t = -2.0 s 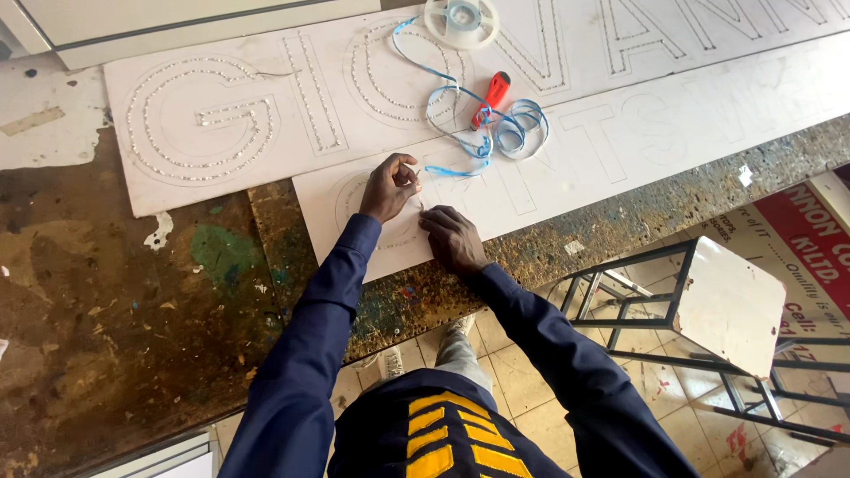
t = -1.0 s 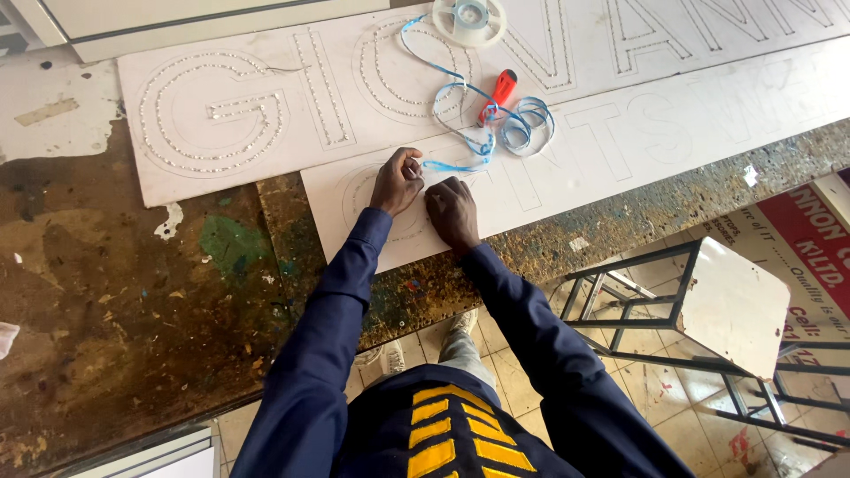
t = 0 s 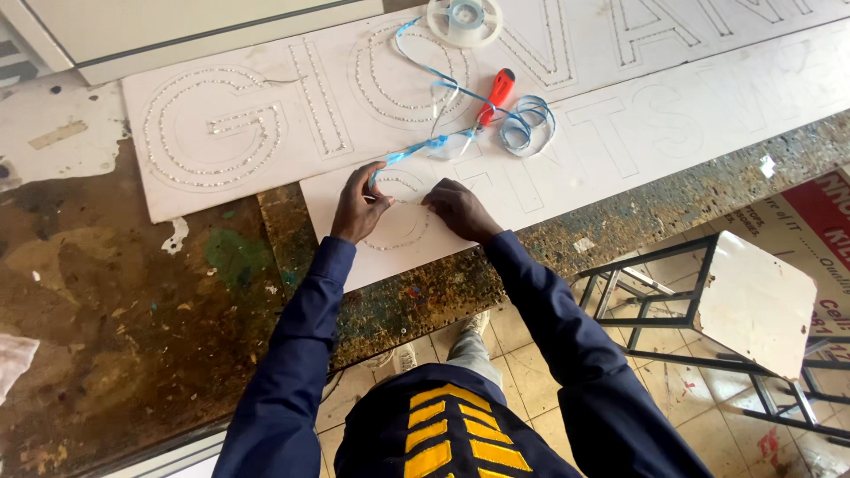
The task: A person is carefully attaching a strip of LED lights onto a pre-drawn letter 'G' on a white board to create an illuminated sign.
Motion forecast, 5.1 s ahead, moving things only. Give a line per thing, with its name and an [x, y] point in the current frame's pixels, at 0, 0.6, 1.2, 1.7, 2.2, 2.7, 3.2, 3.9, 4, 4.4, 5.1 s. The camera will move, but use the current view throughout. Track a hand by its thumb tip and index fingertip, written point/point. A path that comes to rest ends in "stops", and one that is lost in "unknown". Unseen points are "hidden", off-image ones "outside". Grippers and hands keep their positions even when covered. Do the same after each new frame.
left hand: [390, 199]/[383, 164] [394, 209]/[383, 186] [397, 211]/[386, 191] [396, 212]/[386, 192] [394, 210]/[384, 192] [396, 212]/[387, 195] stops

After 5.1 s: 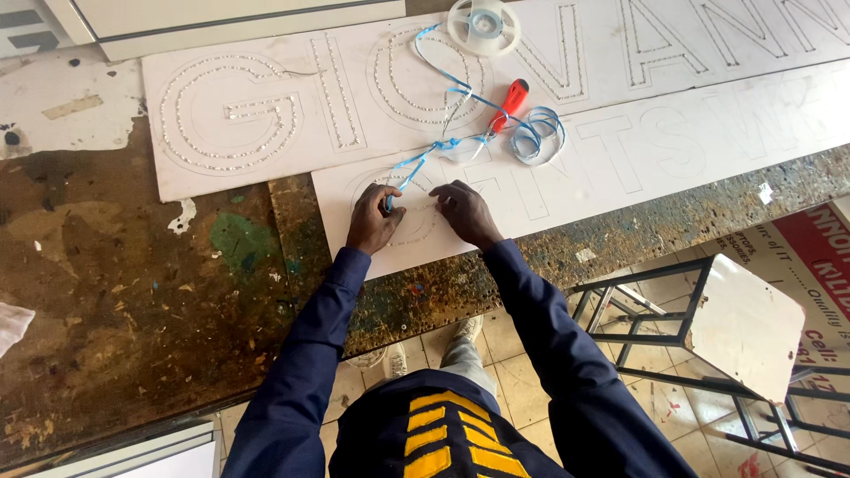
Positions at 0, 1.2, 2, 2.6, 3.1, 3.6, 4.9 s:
LED strip with blue backing: [442, 145] [445, 144] [429, 151] stops
left hand: [401, 210]/[399, 196] [402, 210]/[400, 197] [359, 194]/[359, 187] [396, 218]/[392, 214] [389, 212]/[390, 207] [382, 219]/[390, 204] [384, 218]/[394, 214]
right hand: [439, 205]/[432, 197] [432, 207]/[429, 187] [439, 220]/[427, 204] [441, 223]/[428, 207] [439, 224]/[425, 210] [427, 226]/[409, 212] [428, 216]/[411, 198]

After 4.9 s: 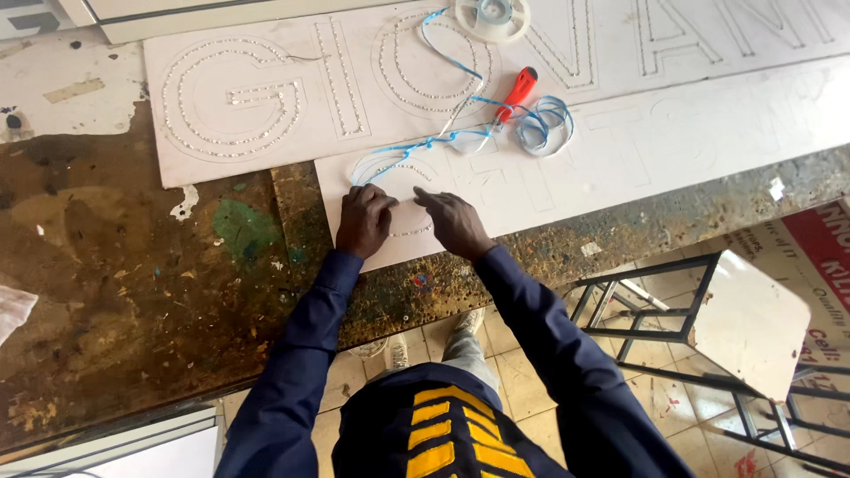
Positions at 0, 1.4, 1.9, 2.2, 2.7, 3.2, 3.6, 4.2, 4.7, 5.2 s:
left hand: [385, 209]/[395, 205] [427, 229]/[437, 221] [434, 231]/[435, 220] [435, 232]/[435, 224] [440, 239]/[437, 219] [424, 236]/[435, 222] [420, 227]/[432, 227] [416, 235]/[424, 232] [407, 232]/[402, 224] [391, 234]/[366, 187]
right hand: [430, 207]/[412, 189] [446, 204]/[435, 187] [451, 201]/[438, 176] [442, 213]/[427, 194] [442, 193]/[427, 173] [420, 188]/[406, 164] [415, 195]/[413, 167] [413, 198]/[412, 169] [407, 207]/[413, 168] [413, 236]/[413, 172]

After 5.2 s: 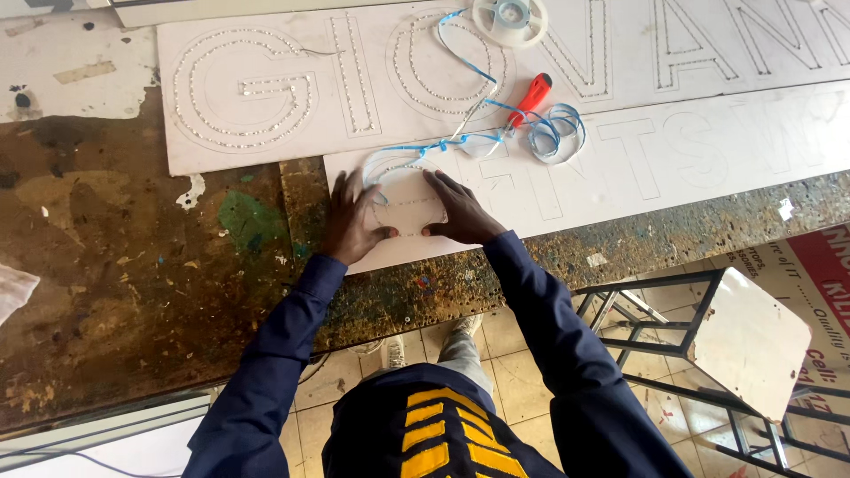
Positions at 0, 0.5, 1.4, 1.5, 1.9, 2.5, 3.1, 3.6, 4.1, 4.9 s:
left hand: [401, 234]/[378, 185] [399, 234]/[361, 186] [378, 218]/[365, 200] [378, 220]/[365, 201] [378, 217]/[373, 193] [395, 221]/[375, 188] [385, 210]/[377, 187] [404, 201]/[389, 172] [387, 190]/[389, 170] [387, 191]/[391, 172]
right hand: [422, 236]/[426, 172] [404, 235]/[419, 172] [383, 229]/[406, 178] [385, 231]/[404, 183] [390, 237]/[403, 191] [402, 213]/[416, 178] [405, 207]/[414, 172] [403, 206]/[408, 171] [415, 199]/[408, 171] [415, 198]/[414, 173]

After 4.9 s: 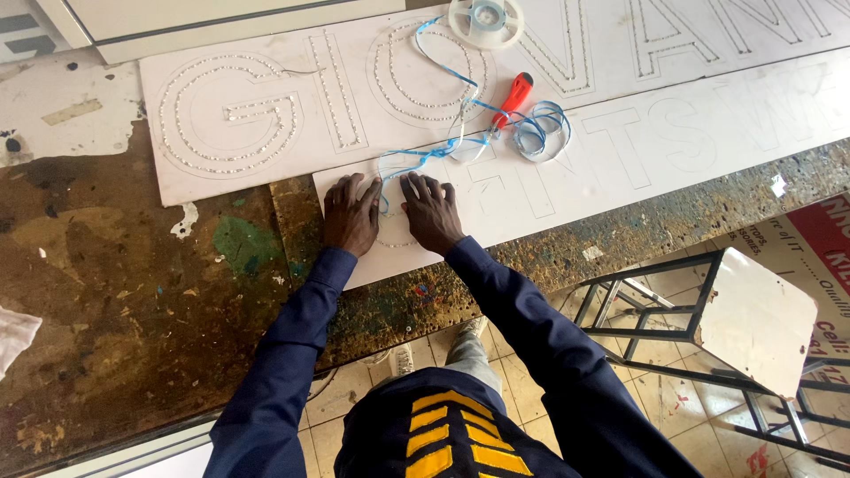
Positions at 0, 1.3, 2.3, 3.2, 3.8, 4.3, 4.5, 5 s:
red utility knife: [511, 101] [511, 101] [511, 101] [511, 101] [511, 101] [511, 101] [510, 104] [499, 88]
left hand: [375, 200]/[378, 181] [369, 220]/[367, 208] [391, 245]/[367, 209] [390, 219]/[391, 218] [390, 219]/[392, 215] [381, 226]/[388, 223] [384, 225]/[394, 209] [380, 223]/[385, 218]
right hand: [404, 205]/[401, 180] [445, 201]/[435, 190] [446, 200]/[433, 190] [448, 203]/[435, 192] [447, 203]/[438, 191] [495, 128]/[484, 123] [516, 103]/[498, 92] [505, 102]/[504, 78]

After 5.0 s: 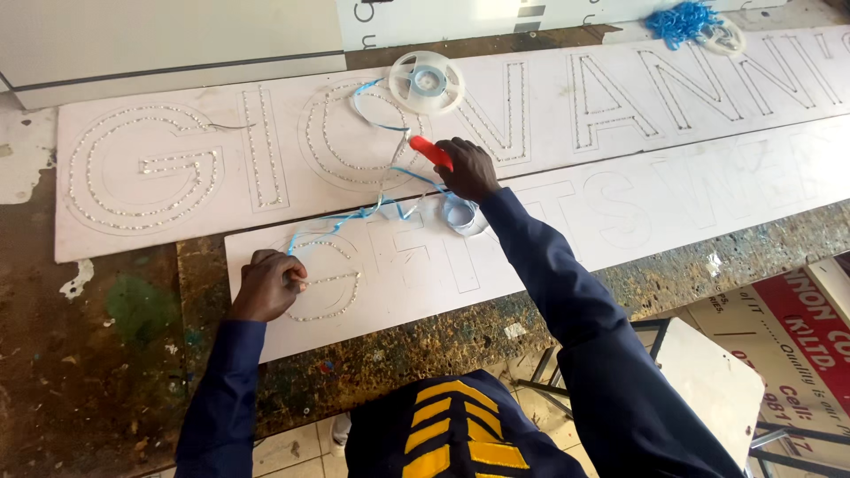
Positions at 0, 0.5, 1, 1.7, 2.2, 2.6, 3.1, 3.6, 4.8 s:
red utility knife: [433, 153] [389, 192] [316, 250] [321, 250] [306, 244] [312, 244] [315, 253] [309, 252] [322, 263]
right hand: [435, 169]/[434, 145] [393, 187]/[379, 177] [311, 280]/[311, 242] [307, 271]/[319, 247] [299, 263]/[306, 246] [307, 271]/[312, 246] [304, 272]/[314, 259] [301, 270]/[308, 267] [312, 279]/[314, 261]

